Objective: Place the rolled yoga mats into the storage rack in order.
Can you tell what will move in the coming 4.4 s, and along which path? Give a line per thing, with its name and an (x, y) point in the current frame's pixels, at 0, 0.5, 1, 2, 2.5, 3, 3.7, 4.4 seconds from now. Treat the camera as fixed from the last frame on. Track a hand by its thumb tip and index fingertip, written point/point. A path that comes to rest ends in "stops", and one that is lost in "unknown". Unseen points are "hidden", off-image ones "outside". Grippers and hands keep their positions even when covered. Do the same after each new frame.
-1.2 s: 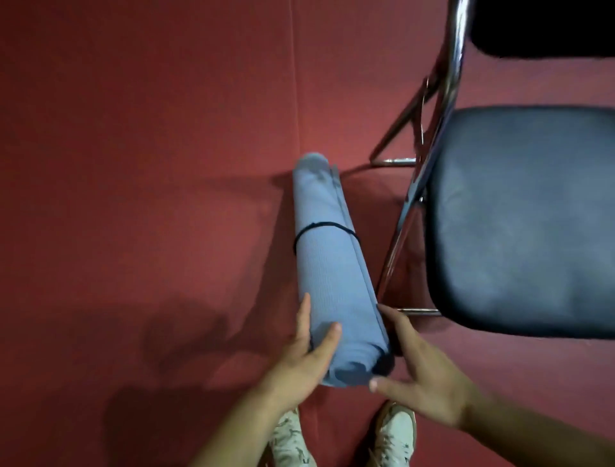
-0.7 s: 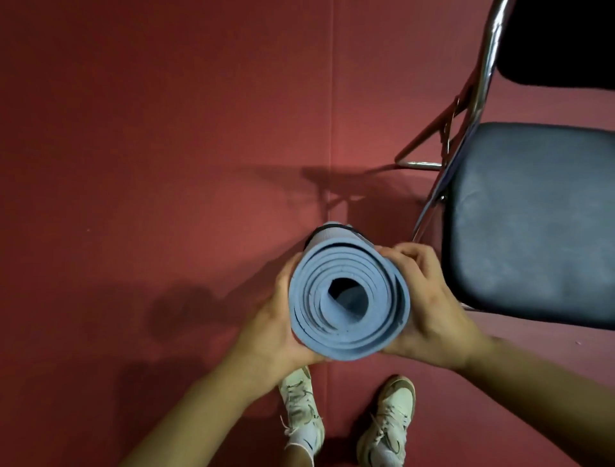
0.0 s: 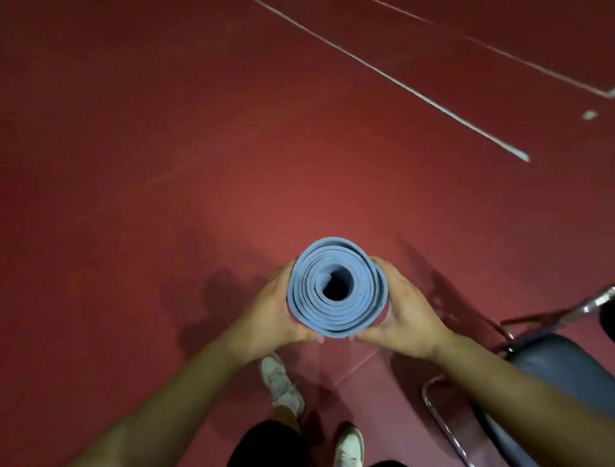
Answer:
light blue rolled yoga mat with black strap: (337, 287) outside hidden hidden hidden hidden hidden hidden
left hand: (331, 344)/(321, 260) outside unknown
right hand: (347, 332)/(352, 261) outside unknown

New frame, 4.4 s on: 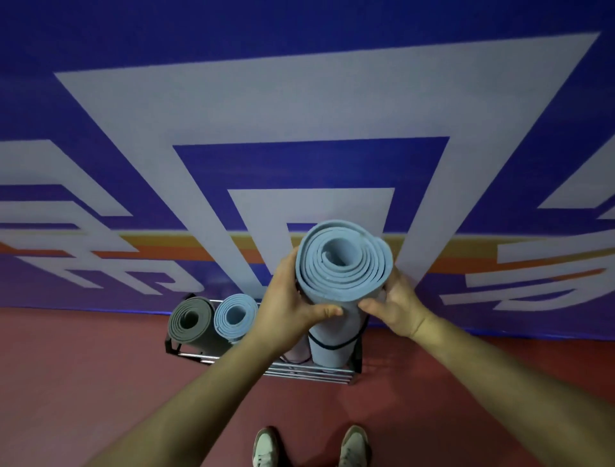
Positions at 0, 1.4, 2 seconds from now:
light blue rolled yoga mat with black strap: (340, 289) (330, 319) (327, 319)
left hand: (348, 305)/(321, 246) (349, 357)/(305, 318) (334, 359)/(311, 314)
right hand: (347, 289)/(355, 245) (357, 320)/(337, 295) (328, 347)/(341, 299)

